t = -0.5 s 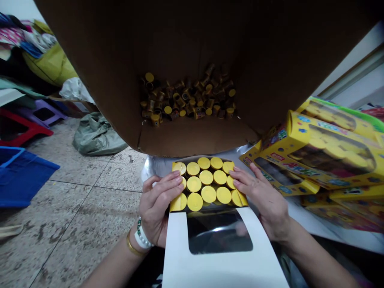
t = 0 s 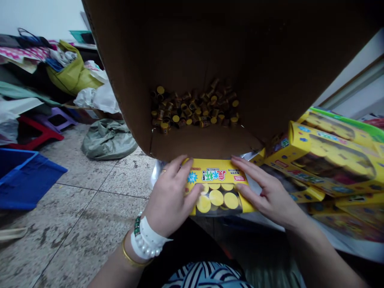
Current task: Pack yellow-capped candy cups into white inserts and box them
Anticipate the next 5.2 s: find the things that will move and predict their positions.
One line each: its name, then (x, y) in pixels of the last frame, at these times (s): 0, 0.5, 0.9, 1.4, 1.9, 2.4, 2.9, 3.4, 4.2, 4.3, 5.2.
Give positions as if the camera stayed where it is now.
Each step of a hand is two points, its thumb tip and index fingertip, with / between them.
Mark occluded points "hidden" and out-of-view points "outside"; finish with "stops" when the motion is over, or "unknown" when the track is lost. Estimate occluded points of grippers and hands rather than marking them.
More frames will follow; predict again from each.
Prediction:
yellow window box filled with candy cups: (215, 189) (222, 185) (225, 186) (225, 187) (223, 186) (222, 184) (219, 186) stops
left hand: (203, 183)/(196, 161) (216, 195)/(205, 164) (222, 199)/(209, 170) (222, 206)/(216, 172) (220, 191)/(216, 163) (216, 181)/(210, 157) (202, 183)/(189, 160) (205, 183)/(197, 161) (203, 183)/(194, 159) (204, 184)/(195, 161) (196, 181)/(195, 167)
right hand: (238, 186)/(233, 160) (231, 204)/(232, 162) (238, 214)/(230, 171) (243, 212)/(230, 176) (235, 189)/(232, 166) (234, 186)/(232, 165) (233, 186)/(233, 166) (233, 186)/(233, 167) (233, 186)/(233, 167) (233, 186)/(233, 167) (234, 188)/(236, 170)

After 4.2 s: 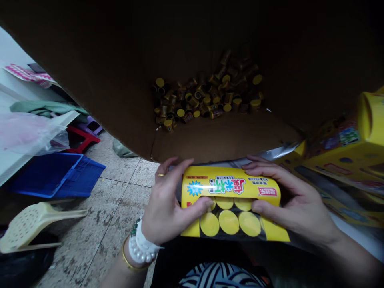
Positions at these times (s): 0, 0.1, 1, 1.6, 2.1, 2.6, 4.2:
yellow window box filled with candy cups: (229, 204) (228, 204) (227, 209) (227, 208) (227, 207) (226, 212) (216, 200)
left hand: (207, 197)/(196, 167) (209, 198)/(197, 168) (197, 195)/(197, 176) (195, 182)/(195, 176) (202, 175)/(197, 177) (209, 178)/(209, 178) (213, 174)/(208, 167)
right hand: (250, 202)/(249, 175) (250, 202)/(249, 175) (250, 205)/(253, 181) (255, 177)/(252, 177) (249, 172)/(252, 170) (259, 181)/(258, 178) (209, 277)/(218, 187)

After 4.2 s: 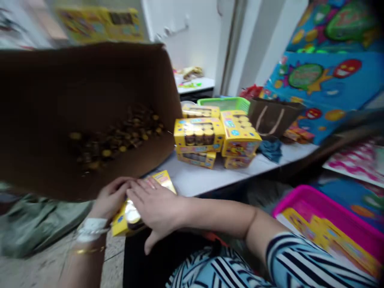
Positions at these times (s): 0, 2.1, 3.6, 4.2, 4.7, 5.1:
yellow window box filled with candy cups: (143, 205) (177, 152) (177, 152) (177, 152) hidden hidden
empty yellow and white folding carton: (321, 242) hidden hidden outside hidden outside
left hand: (130, 188)/(130, 186) (140, 254)/(146, 249) outside outside outside outside/(102, 284)

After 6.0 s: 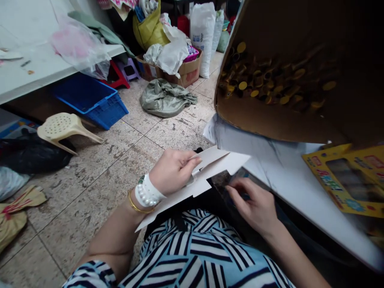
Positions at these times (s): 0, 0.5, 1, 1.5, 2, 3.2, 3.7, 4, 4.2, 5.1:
empty yellow and white folding carton: (201, 174) (211, 180) (202, 183) (200, 185) (198, 194) (196, 189) (194, 187) (192, 189) stops
left hand: (199, 160)/(189, 175) (199, 164)/(205, 165) (180, 172)/(181, 157) (178, 194)/(175, 199) (175, 206)/(165, 216) (177, 187)/(162, 172) (182, 190)/(168, 171) (181, 192)/(167, 172) (157, 195)/(170, 171) (179, 185)/(173, 165)
right hand: (231, 190)/(231, 192) (223, 197)/(223, 194) (216, 201)/(217, 202) (223, 199)/(216, 197) (215, 199)/(224, 214) (241, 195)/(229, 171) (204, 186)/(221, 165) (203, 188)/(212, 165) (204, 187)/(209, 166) (201, 190)/(204, 169)

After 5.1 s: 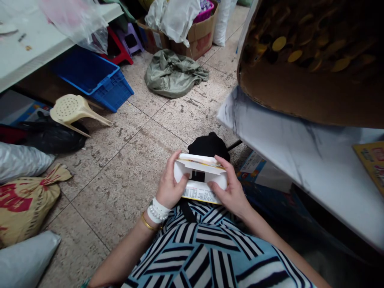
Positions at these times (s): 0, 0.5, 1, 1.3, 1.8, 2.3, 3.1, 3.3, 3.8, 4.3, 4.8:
empty yellow and white folding carton: (199, 178) (203, 178) (203, 178) (203, 178) (206, 175) (208, 176) (211, 176) (211, 176) (207, 179) (206, 180) (202, 194)
left hand: (187, 174)/(180, 152) (196, 193)/(176, 150) (190, 176)/(188, 174) (197, 181)/(200, 168) (200, 178)/(196, 166) (199, 179)/(206, 172) (201, 181)/(210, 177) (201, 182)/(211, 179) (200, 181)/(203, 171) (192, 177)/(189, 158) (166, 191)/(167, 174)
right hand: (212, 181)/(216, 158) (214, 177)/(211, 163) (210, 174)/(208, 156) (206, 182)/(206, 153) (203, 180)/(207, 144) (207, 176)/(204, 148) (213, 169)/(206, 143) (212, 172)/(205, 143) (207, 177)/(203, 147) (214, 177)/(211, 154) (240, 192)/(227, 171)

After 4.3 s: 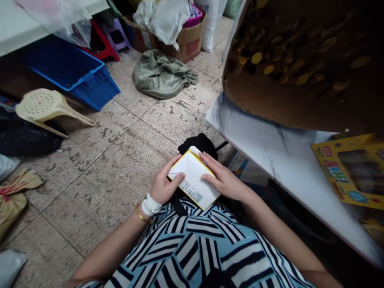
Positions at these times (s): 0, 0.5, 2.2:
empty yellow and white folding carton: (196, 178) (193, 190) (245, 131)
left hand: (183, 175)/(180, 158) (158, 190)/(159, 173) (211, 127)/(165, 108)
right hand: (204, 175)/(201, 154) (226, 186)/(215, 168) (276, 141)/(319, 102)

